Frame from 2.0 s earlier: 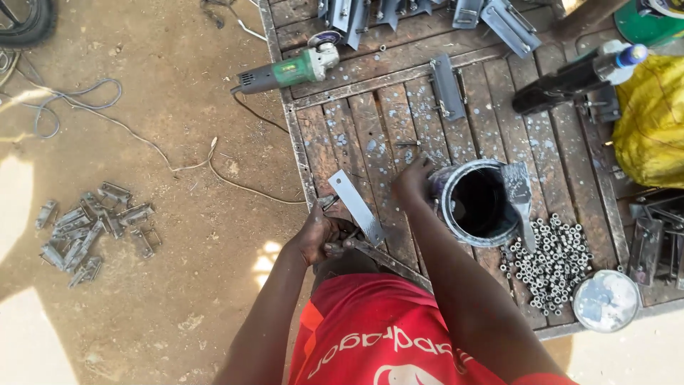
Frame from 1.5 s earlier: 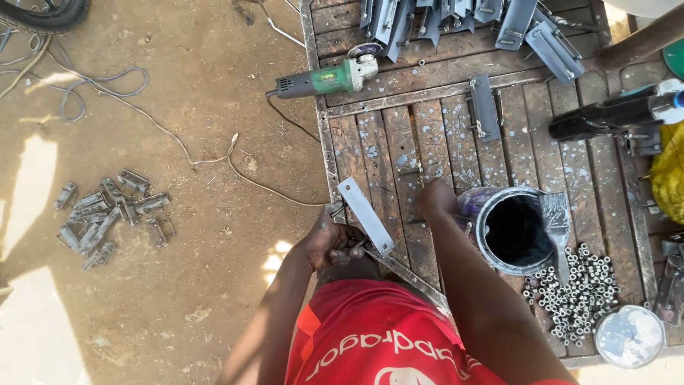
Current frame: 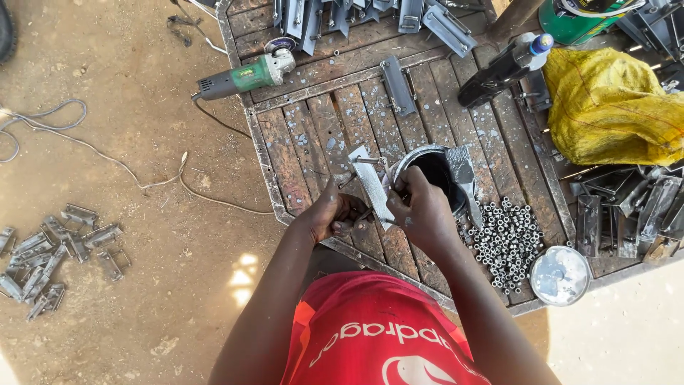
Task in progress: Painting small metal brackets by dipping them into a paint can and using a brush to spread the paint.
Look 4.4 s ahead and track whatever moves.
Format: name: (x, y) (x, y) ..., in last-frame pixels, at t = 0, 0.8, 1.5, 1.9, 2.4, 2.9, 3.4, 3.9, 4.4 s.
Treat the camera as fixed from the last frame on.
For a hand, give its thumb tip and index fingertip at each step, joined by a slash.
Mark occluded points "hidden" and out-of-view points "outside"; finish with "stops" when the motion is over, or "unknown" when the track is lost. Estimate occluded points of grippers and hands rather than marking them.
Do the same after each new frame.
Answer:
grey painted metal bracket: (372, 187) (390, 197) (425, 157) (463, 163) (526, 161) (501, 157) (472, 143) (473, 146) (476, 137)
dark plastic bottle with blue cap: (502, 72) (502, 72) (502, 72) (502, 72) (502, 72) (463, 53) (317, 68) (311, 78) (306, 88)
grey painted metal bracket: (449, 29) (449, 29) (449, 29) (449, 29) (449, 29) (449, 29) (449, 29) (449, 29) (447, 45)
metal rod with two bolts: (382, 180) (410, 182) (507, 62) (592, 43) (634, 68) (574, 61) (516, 50) (509, 51) (513, 34)
left hand: (332, 172)/(365, 211) (355, 174)/(381, 218) (393, 129)/(419, 177) (449, 126)/(455, 179) (528, 67)/(503, 31) (476, 25)/outside (333, 50)/(322, 34) (393, 21)/(373, 10) (435, 39)/(452, 22)
right hand: (393, 197)/(400, 189) (397, 187)/(405, 185) (432, 165)/(441, 133) (479, 166)/(485, 137) (537, 167)/(556, 149) (509, 157)/(528, 139) (478, 139)/(493, 122) (479, 141)/(492, 124) (480, 135)/(493, 118)

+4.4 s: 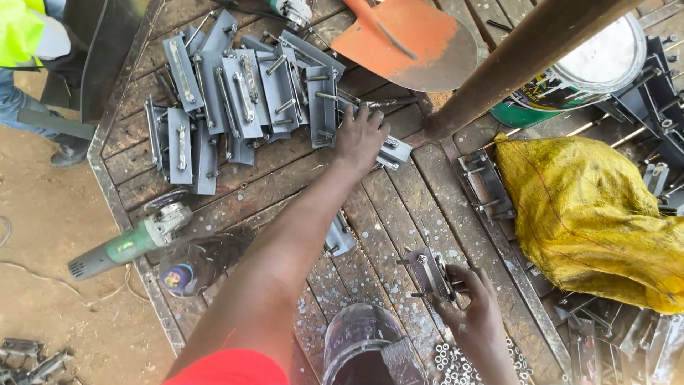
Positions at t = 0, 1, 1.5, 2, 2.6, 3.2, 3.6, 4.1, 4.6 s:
grey painted metal bracket: (432, 278) (415, 257) (419, 260) (427, 193) (425, 137) (429, 144) stops
grey painted metal bracket: (338, 235) (327, 216) (330, 217) (333, 215) (388, 170) (411, 153) stops
grey painted metal bracket: (385, 147) (303, 45) stops
unpainted metal bracket with bolts: (484, 186) (484, 186) (484, 186) (484, 186) (484, 186) (484, 186) (484, 174) (445, 238) (417, 283)
metal rod with two bolts: (433, 276) (416, 252) (421, 255) (428, 188) hidden hidden hidden hidden hidden
left hand: (366, 152)/(382, 129) (305, 220)/(316, 226) (324, 213)/(303, 216) (324, 213)/(318, 217) (381, 167)/(376, 168) (394, 158)/(392, 161) (371, 191)/(372, 190) (363, 247)/(367, 256) (407, 287)/(414, 275)
right hand: (431, 302)/(447, 268) (412, 270)/(428, 244) (416, 273)/(432, 247) (425, 205)/(437, 187) (426, 157)/(448, 133) (466, 198)/(477, 185) (466, 201)/(508, 167) (430, 264)/(458, 241) (436, 315)/(424, 325)

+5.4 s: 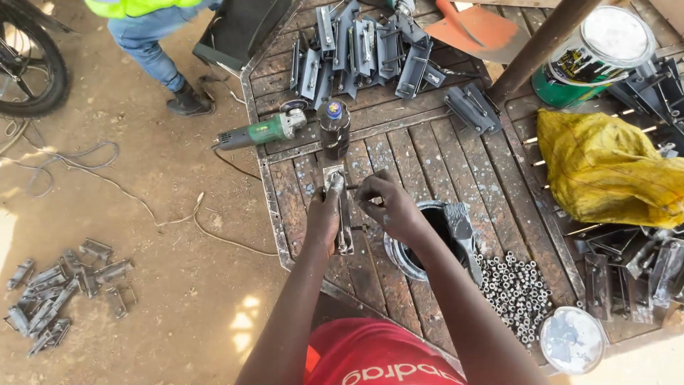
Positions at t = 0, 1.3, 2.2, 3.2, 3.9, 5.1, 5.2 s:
unpainted metal bracket with bolts: (340, 210) (320, 259) (369, 294) (382, 275) (374, 265) (385, 271) (386, 271)
left hand: (339, 185)/(327, 186) (331, 216)/(324, 216) (382, 248)/(361, 244) (385, 235)/(369, 238) (370, 228)/(358, 235) (384, 229)/(357, 231) (387, 231)/(360, 231)
right hand: (364, 209)/(360, 200) (358, 233)/(361, 222) (398, 266)/(396, 258) (428, 259)/(428, 253) (393, 283)/(400, 271) (410, 280)/(409, 270) (403, 282)/(404, 278)

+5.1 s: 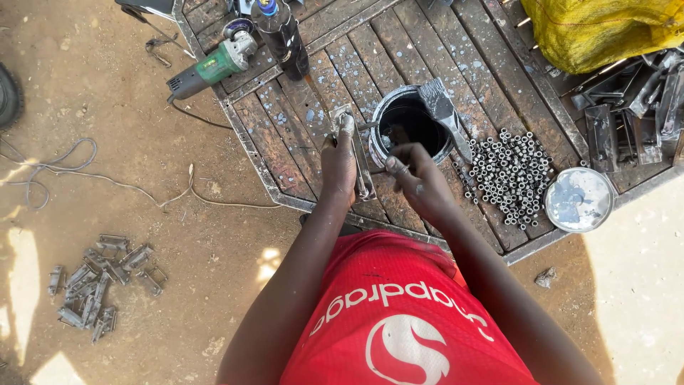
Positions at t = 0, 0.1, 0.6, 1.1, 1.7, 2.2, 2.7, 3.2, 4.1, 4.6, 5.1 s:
unpainted metal bracket with bolts: (355, 154) (356, 153) (353, 154) (353, 156) (356, 155) (353, 156) (345, 156) (343, 151) (364, 130) (391, 117) (368, 105)
left hand: (350, 115)/(332, 136) (353, 117)/(335, 135) (344, 120)/(340, 137) (347, 123)/(344, 137) (354, 123)/(355, 133) (347, 123)/(347, 134) (322, 127)/(351, 140) (316, 121)/(353, 130) (338, 91)/(369, 109) (371, 67)/(406, 95) (344, 50)/(387, 89)
right hand: (391, 166)/(391, 159) (385, 171)/(387, 167) (383, 167)/(381, 165) (385, 164)/(388, 175) (386, 179)/(388, 171) (399, 174)/(398, 172) (374, 180)/(374, 185) (378, 176)/(369, 168) (397, 170)/(384, 159) (409, 150)/(403, 155) (392, 149)/(396, 150)

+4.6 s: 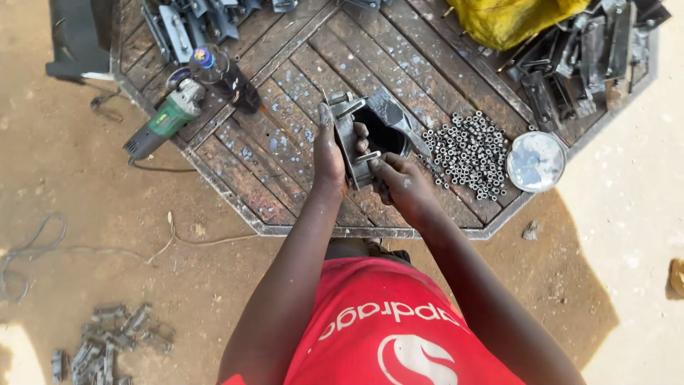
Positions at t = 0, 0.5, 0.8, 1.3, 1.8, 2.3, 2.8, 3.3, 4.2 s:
unpainted metal bracket with bolts: (351, 141) (327, 138) (347, 119) (340, 119) (343, 126) (355, 125) (364, 136) (365, 139) (368, 145)
left hand: (320, 102)/(359, 117) (291, 95)/(340, 120) (324, 75)/(359, 102) (313, 76)/(351, 99) (321, 82)/(357, 108) (331, 79)/(367, 116) (363, 100)/(383, 113) (373, 103)/(382, 118) (382, 112)/(394, 118)
right hand: (375, 165)/(370, 170) (359, 168)/(362, 168) (374, 152)/(371, 160) (367, 155)/(372, 141) (374, 146)/(367, 168) (367, 168)/(373, 159) (411, 138)/(414, 98) (415, 125)/(398, 121) (408, 121)/(411, 110)

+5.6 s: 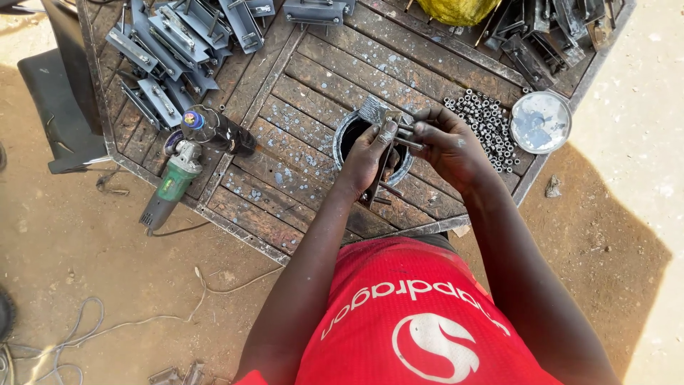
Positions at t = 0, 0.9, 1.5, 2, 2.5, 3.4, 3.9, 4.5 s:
unpainted metal bracket with bolts: (382, 163) (378, 136) (328, 143) (291, 186) (302, 196) (299, 228) (286, 244) (295, 227)
left hand: (395, 124)/(400, 140) (382, 101)/(386, 116) (318, 104)/(312, 126) (276, 170)/(264, 182) (303, 187)/(285, 184) (280, 218)/(289, 218) (266, 239)/(279, 235) (296, 225)/(298, 220)
right hand: (415, 125)/(416, 118) (428, 103)/(430, 98) (375, 127)/(378, 128) (303, 191)/(302, 178) (304, 206)/(308, 200) (299, 224)/(296, 224) (298, 225)/(287, 195) (300, 244)/(304, 235)

